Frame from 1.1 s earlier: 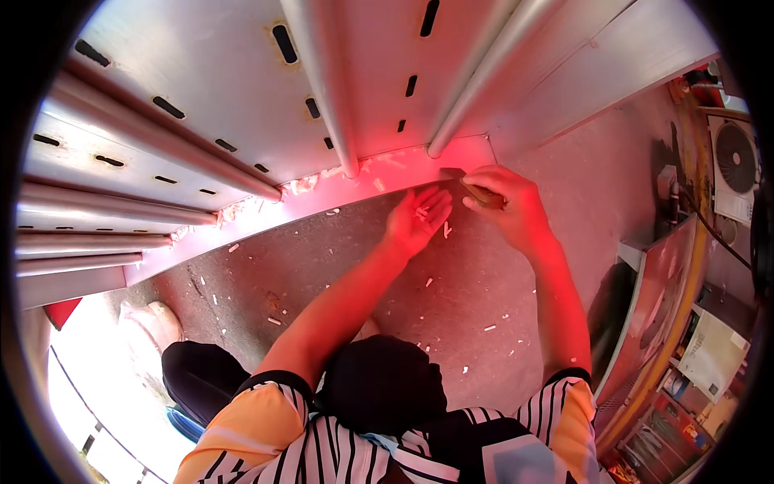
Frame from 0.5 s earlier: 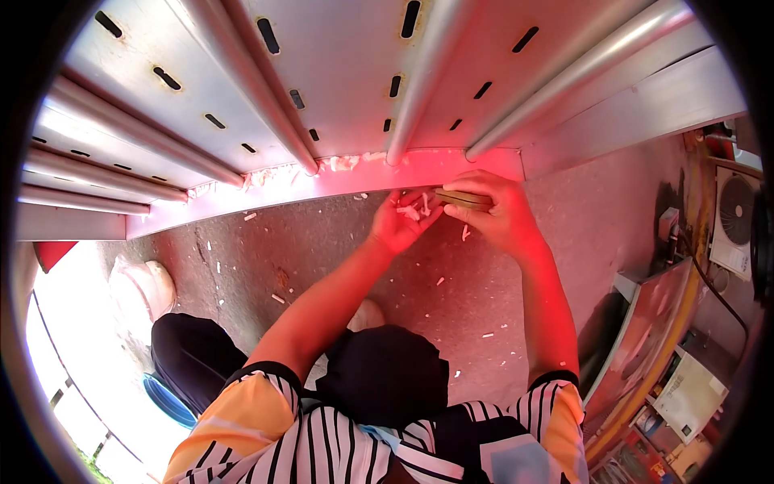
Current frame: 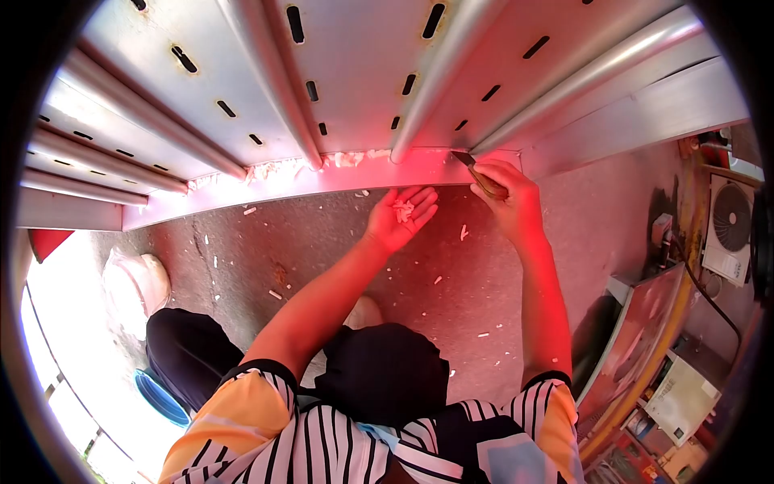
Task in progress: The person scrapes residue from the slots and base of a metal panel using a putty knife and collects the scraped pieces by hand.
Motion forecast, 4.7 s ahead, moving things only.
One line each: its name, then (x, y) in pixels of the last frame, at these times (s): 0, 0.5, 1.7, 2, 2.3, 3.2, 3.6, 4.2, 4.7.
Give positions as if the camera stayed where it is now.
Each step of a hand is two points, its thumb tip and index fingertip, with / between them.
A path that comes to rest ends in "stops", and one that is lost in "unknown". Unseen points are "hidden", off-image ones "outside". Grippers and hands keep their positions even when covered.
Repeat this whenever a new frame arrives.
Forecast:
wooden-handled putty knife: (480, 175) (455, 183) (362, 175) (356, 199) (333, 180) (372, 184) (371, 192) (284, 245) (248, 199)
handful of white residue scraps: (404, 211) (418, 210) (332, 215) (334, 219) (329, 216) (343, 207) (347, 208) (320, 211) (274, 212)
left hand: (394, 185)/(419, 184) (409, 185)/(434, 185) (316, 191)/(341, 184) (317, 194)/(343, 190) (315, 194)/(336, 190) (323, 193)/(346, 190) (329, 192)/(354, 190) (306, 195)/(322, 188) (253, 200)/(275, 192)
right hand: (474, 189)/(480, 167) (455, 195)/(459, 171) (357, 184)/(360, 161) (347, 202)/(348, 180) (326, 195)/(327, 171) (368, 201)/(368, 178) (361, 202)/(368, 179) (287, 244)/(275, 226) (247, 205)/(243, 189)

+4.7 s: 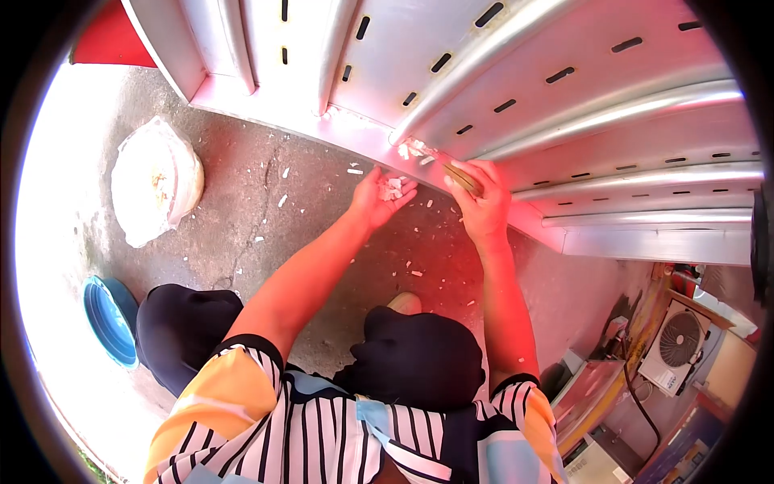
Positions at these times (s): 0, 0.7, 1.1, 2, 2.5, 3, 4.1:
wooden-handled putty knife: (458, 175) (426, 185) (451, 169) (440, 161) (373, 133) (319, 118) (287, 129)
handful of white residue scraps: (392, 188) (393, 186) (396, 191) (395, 192) (358, 183) (327, 161) (319, 158)
left hand: (377, 165)/(402, 171) (379, 164)/(402, 168) (383, 169)/(406, 174) (384, 168)/(405, 172) (342, 160)/(365, 165) (308, 137)/(332, 139) (295, 138)/(317, 137)
right hand: (452, 179)/(457, 164) (422, 190)/(427, 169) (438, 182)/(446, 163) (436, 170)/(441, 152) (373, 141)/(373, 123) (318, 128)/(320, 110) (284, 136)/(281, 119)

